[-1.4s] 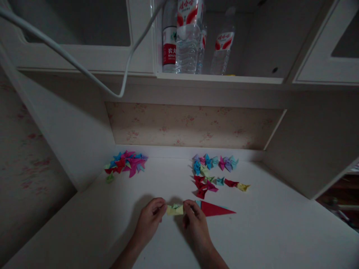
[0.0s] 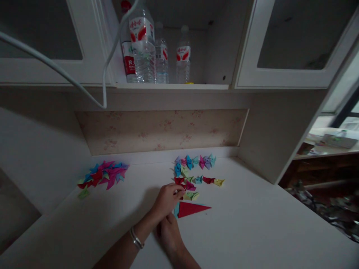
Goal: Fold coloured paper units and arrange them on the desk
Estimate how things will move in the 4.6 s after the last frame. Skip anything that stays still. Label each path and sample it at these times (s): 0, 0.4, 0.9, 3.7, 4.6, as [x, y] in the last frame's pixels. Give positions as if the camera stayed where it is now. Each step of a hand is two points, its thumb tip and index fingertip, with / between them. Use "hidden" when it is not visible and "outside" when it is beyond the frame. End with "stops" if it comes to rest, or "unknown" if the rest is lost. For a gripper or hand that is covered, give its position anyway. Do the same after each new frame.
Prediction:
pale yellow-green folded paper unit: [191, 196] [203, 187] stops
light green folded paper unit: [84, 194] [84, 194] [84, 194] [73, 199] [142, 210]
left hand: [184, 191]/[186, 193] [199, 183]/[199, 187] [197, 184]/[198, 186] [135, 211]/[137, 218] [136, 211]/[139, 210]
right hand: [159, 212]/[156, 217] [160, 210]/[155, 211] [158, 210]/[155, 210] [76, 202]/[73, 206] [147, 211]/[143, 212]

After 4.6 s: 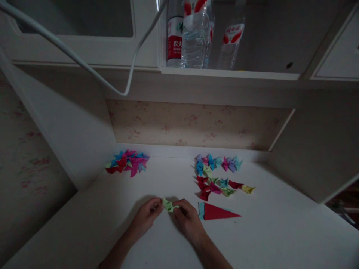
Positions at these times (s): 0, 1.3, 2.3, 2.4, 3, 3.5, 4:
left hand: [163, 205]/[164, 204] [162, 204]/[161, 209] [164, 206]/[162, 212] [164, 206]/[163, 212] [164, 206]/[165, 210] [164, 206]/[163, 213] [165, 208]/[164, 214]

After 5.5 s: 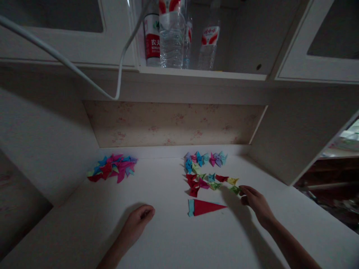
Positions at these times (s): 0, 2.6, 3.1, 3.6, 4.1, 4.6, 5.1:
light green folded paper unit: [234, 189] [224, 186] stops
red folded paper unit: [105, 170] [106, 165] [121, 179] [146, 203] [167, 219] [174, 218] [172, 222]
left hand: [154, 211]/[155, 214] [115, 171]/[114, 173] unknown

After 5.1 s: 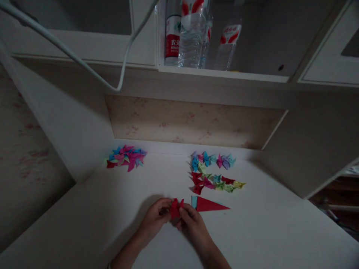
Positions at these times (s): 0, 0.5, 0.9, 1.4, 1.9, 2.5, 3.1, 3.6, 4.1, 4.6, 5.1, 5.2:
red folded paper unit: [176, 209] [187, 205] [240, 198] [240, 179] [225, 172] [231, 171] [211, 164] [209, 166] stops
left hand: [175, 212]/[174, 201] [175, 212]/[172, 200] [175, 206]/[173, 201] [174, 205]/[173, 203] [173, 204]/[173, 204] [173, 205]/[173, 205] [171, 203]/[172, 205] [171, 202]/[172, 205] [171, 203]/[172, 205] [171, 205]/[172, 205] stops
right hand: [180, 207]/[176, 209] [192, 202]/[190, 208] [246, 197]/[243, 198] [245, 179]/[242, 180] [228, 171]/[227, 173] [236, 168]/[233, 171] [212, 164]/[212, 163] [211, 164]/[211, 162] unknown

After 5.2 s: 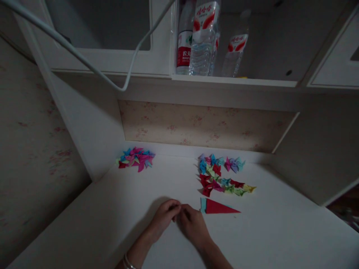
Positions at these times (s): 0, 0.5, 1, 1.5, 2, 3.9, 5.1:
magenta folded paper unit: [135, 152] [135, 152] [135, 152] [135, 152] [135, 152] [141, 154] [182, 208]
left hand: [182, 207]/[182, 208] [183, 206]/[183, 208] [183, 207]/[183, 209] [183, 207]/[183, 209] [182, 207]/[183, 210] [145, 160]/[145, 157] [183, 206]/[181, 205]
right hand: [183, 210]/[179, 213] [183, 213]/[177, 219] [183, 214]/[177, 219] [183, 213]/[177, 219] [184, 214]/[177, 219] [183, 208]/[180, 211] [188, 210]/[184, 201]

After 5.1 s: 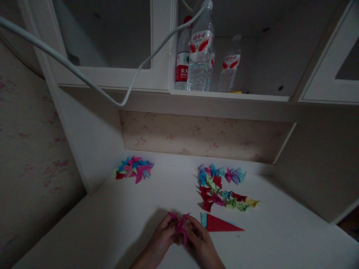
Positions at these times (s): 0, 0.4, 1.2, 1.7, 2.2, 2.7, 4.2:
left hand: [181, 224]/[180, 222] [182, 223]/[180, 217] [182, 223]/[182, 230] [179, 219]/[180, 222] [179, 219]/[181, 220] [179, 219]/[181, 221] [181, 229]/[184, 220]
right hand: [187, 228]/[183, 217] [186, 226]/[184, 230] [187, 224]/[185, 228] [186, 225]/[182, 222] [185, 229]/[183, 213] [181, 235]/[180, 218] [187, 227]/[182, 219]

